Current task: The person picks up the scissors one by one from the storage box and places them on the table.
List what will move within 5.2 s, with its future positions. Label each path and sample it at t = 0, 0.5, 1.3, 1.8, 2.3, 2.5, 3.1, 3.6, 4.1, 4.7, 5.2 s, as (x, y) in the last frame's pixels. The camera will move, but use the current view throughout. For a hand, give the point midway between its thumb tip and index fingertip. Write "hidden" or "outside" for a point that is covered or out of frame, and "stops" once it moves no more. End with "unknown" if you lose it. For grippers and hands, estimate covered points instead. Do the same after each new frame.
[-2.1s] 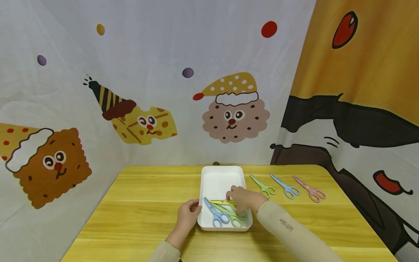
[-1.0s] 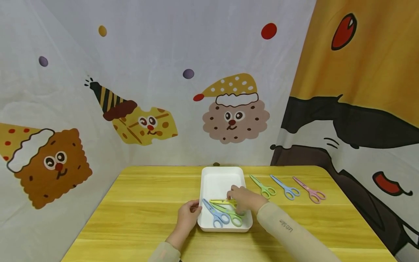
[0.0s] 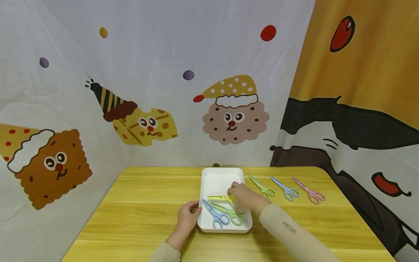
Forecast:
yellow scissors: (226, 199) (228, 192) (244, 183) (253, 183) (262, 187) (264, 189) (266, 196) (267, 202) (269, 206) (269, 210) (269, 211)
right hand: (233, 203) (234, 198) (248, 188) (257, 188) (265, 193) (267, 196) (270, 204) (271, 210) (274, 213) (273, 218) (272, 220)

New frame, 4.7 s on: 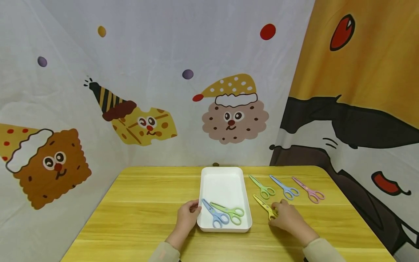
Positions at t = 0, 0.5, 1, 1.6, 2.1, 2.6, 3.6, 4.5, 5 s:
right hand: (272, 218) (272, 219) (272, 220) (272, 221) (272, 220) (270, 218) (251, 197) (235, 203) (229, 209)

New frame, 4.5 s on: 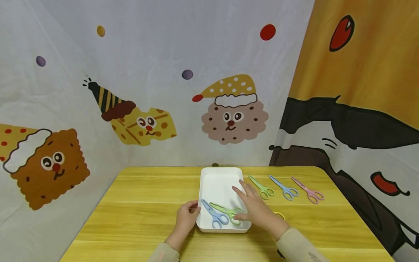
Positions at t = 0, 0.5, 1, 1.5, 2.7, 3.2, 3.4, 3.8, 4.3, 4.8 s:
green scissors: (227, 212) (227, 212) (227, 212) (226, 211) (225, 211) (225, 211) (225, 211) (225, 206) (227, 200) (231, 196)
right hand: (234, 203) (228, 209) (228, 217) (231, 220) (231, 219) (231, 220) (231, 220) (231, 216) (232, 209) (235, 205)

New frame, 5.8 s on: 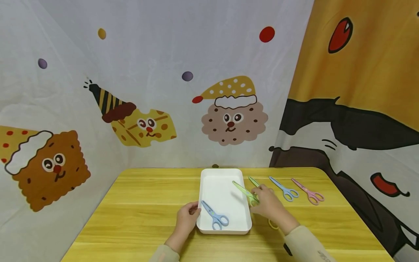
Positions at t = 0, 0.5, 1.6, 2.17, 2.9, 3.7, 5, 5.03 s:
green scissors: (249, 194) (257, 195) (272, 198) (280, 201) (288, 204) (295, 210) stops
right hand: (253, 203) (261, 202) (275, 205) (282, 208) (292, 212) (300, 217) stops

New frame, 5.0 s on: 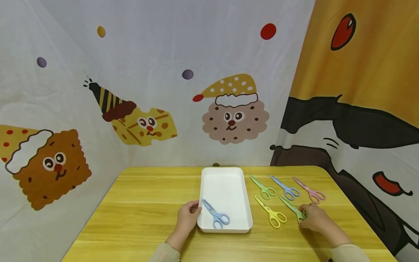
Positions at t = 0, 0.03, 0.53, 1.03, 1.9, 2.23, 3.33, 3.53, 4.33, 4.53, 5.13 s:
right hand: (301, 219) (301, 219) (301, 219) (298, 215) (283, 200) (274, 197) (246, 195) (240, 196) (227, 203) (224, 205) (217, 209)

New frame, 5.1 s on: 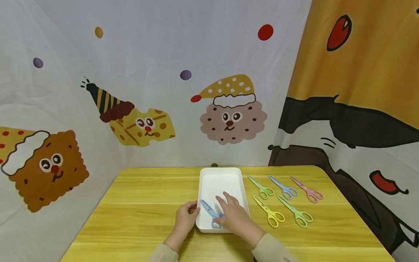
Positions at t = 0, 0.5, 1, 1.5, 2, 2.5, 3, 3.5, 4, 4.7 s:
blue scissors: (212, 213) (212, 213) (212, 213) (212, 212) (213, 212) (214, 211) (215, 212) (219, 207) (222, 205) (230, 200)
right hand: (216, 209) (213, 213) (214, 219) (216, 222) (217, 222) (220, 223) (220, 222) (224, 216) (227, 214) (234, 208)

